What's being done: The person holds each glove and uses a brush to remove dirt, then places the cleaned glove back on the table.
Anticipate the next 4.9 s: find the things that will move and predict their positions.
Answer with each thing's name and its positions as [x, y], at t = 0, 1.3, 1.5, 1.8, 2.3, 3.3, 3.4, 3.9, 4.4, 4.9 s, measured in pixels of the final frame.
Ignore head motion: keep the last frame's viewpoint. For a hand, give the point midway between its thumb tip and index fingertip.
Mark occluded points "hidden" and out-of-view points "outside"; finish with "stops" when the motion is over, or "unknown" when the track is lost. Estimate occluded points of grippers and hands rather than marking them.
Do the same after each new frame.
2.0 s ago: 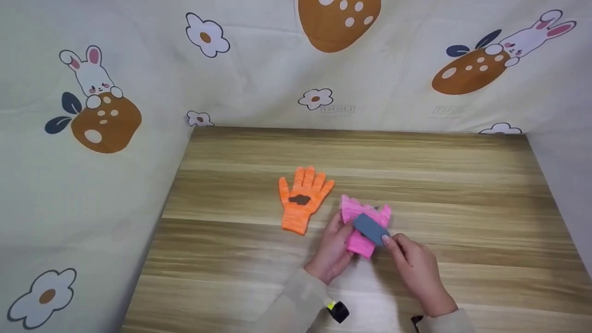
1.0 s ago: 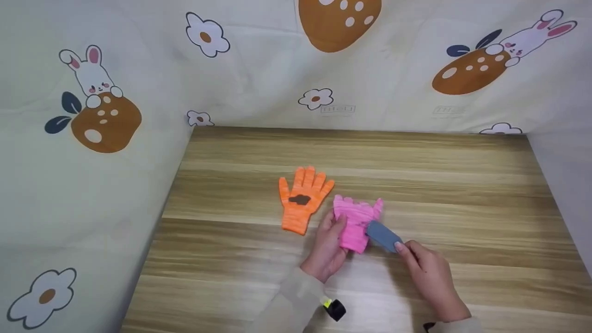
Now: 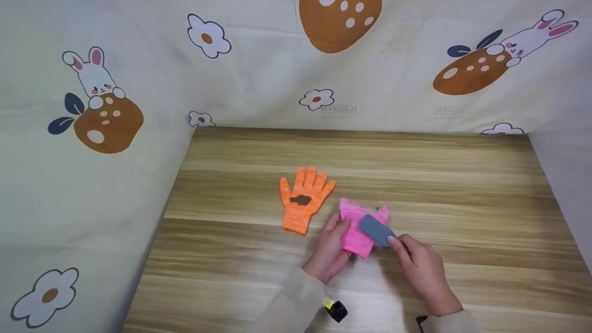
gray-blue scrub brush: [381, 234] [394, 233] [392, 232] [392, 230] [386, 225] [355, 223] [354, 222] [357, 213] [358, 209] [365, 211]
left hand: [346, 212] [344, 213] [344, 213] [344, 214] [353, 218] [353, 220] [353, 220] [354, 220] [366, 234] [352, 220]
right hand: [386, 244] [399, 245] [396, 243] [395, 242] [378, 240] [355, 245] [354, 245] [357, 236] [356, 229] [361, 230]

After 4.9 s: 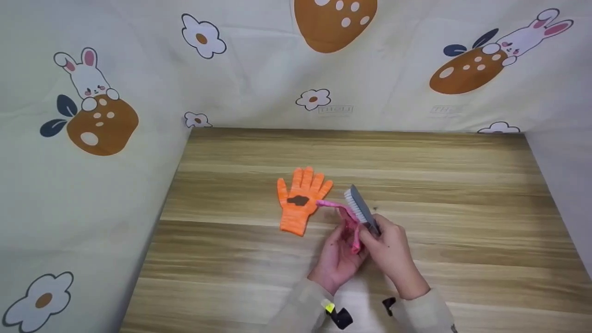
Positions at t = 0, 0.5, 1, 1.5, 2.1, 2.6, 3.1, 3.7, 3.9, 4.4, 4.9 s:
pink knit glove: [351, 221] [352, 228] [355, 231] stops
gray-blue scrub brush: [363, 211] [372, 220] [375, 225] [375, 227] [374, 228] [364, 227] [360, 230] [369, 233] [372, 233] [364, 230] [370, 235]
round brown dirt patch: hidden [351, 215] [354, 220] [355, 222] [354, 224] [367, 225] stops
right hand: [358, 230] [367, 238] [371, 247] [371, 247] [375, 240] [368, 241] [365, 245] [373, 244] [375, 244] [369, 242] [374, 245]

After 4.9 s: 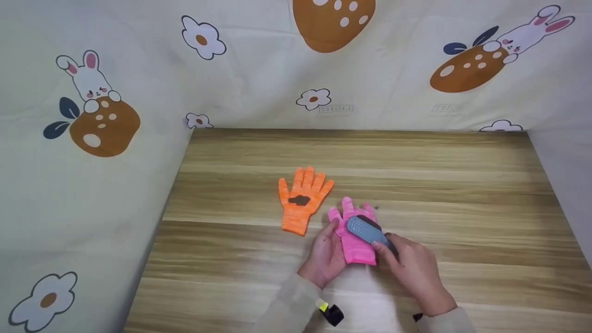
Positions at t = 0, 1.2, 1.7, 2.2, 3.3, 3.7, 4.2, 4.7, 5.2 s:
gray-blue scrub brush: [371, 234] [375, 235] [378, 235] [384, 237] [375, 231] [383, 235] [389, 237] [395, 237] [398, 235]
round brown dirt patch: [370, 223] [376, 225] [379, 226] [383, 227] [385, 226] [385, 226] [385, 226] hidden hidden
right hand: [375, 244] [379, 247] [383, 249] [387, 248] [381, 246] [387, 248] [393, 250] [398, 249] [402, 247]

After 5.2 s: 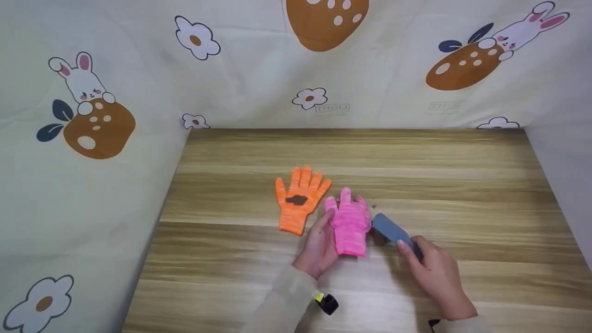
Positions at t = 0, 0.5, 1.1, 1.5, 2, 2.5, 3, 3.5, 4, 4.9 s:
pink knit glove: [350, 224] [350, 217] [352, 208] [358, 205] [360, 201] stops
gray-blue scrub brush: [396, 234] [395, 235] [392, 235] [392, 234] [393, 234] [395, 234] [395, 234] [396, 234] [388, 235] [377, 233]
left hand: [333, 208] [344, 205] [340, 195] [349, 195] [350, 191] [342, 187] [341, 190] [338, 196] [336, 205] [311, 205]
right hand: [399, 245] [398, 246] [396, 246] [396, 244] [397, 245] [398, 244] [398, 245] [399, 245] [391, 246] [380, 244]

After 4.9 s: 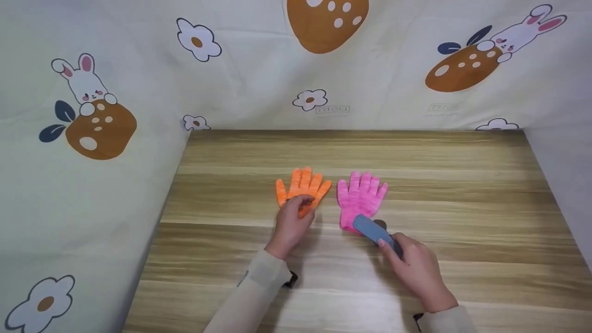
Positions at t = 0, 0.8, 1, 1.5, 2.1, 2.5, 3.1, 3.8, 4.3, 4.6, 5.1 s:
gray-blue scrub brush: [376, 234] [370, 231] [367, 229] [365, 231] [362, 228] [361, 227] [362, 229] [361, 229] [357, 227] [351, 229] [351, 230]
orange knit glove: [300, 195] [300, 195] [298, 201] [299, 201] [307, 204] [316, 208] [319, 210] [321, 210] [331, 211] [340, 215] [344, 218]
left hand: [311, 206] [285, 202] [282, 200] [283, 199] [298, 204] [305, 200] [304, 195] [307, 203] [315, 204] [324, 208] [328, 207]
right hand: [380, 245] [373, 243] [372, 241] [369, 243] [366, 242] [365, 242] [366, 242] [365, 237] [360, 238] [355, 239] [354, 240]

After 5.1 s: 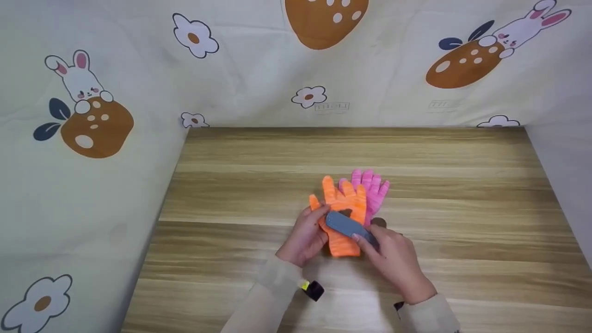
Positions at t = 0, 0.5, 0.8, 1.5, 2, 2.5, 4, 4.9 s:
right hand: [354, 238] [362, 245] [359, 241] [354, 243] [361, 246] [362, 246] [365, 249] [357, 246]

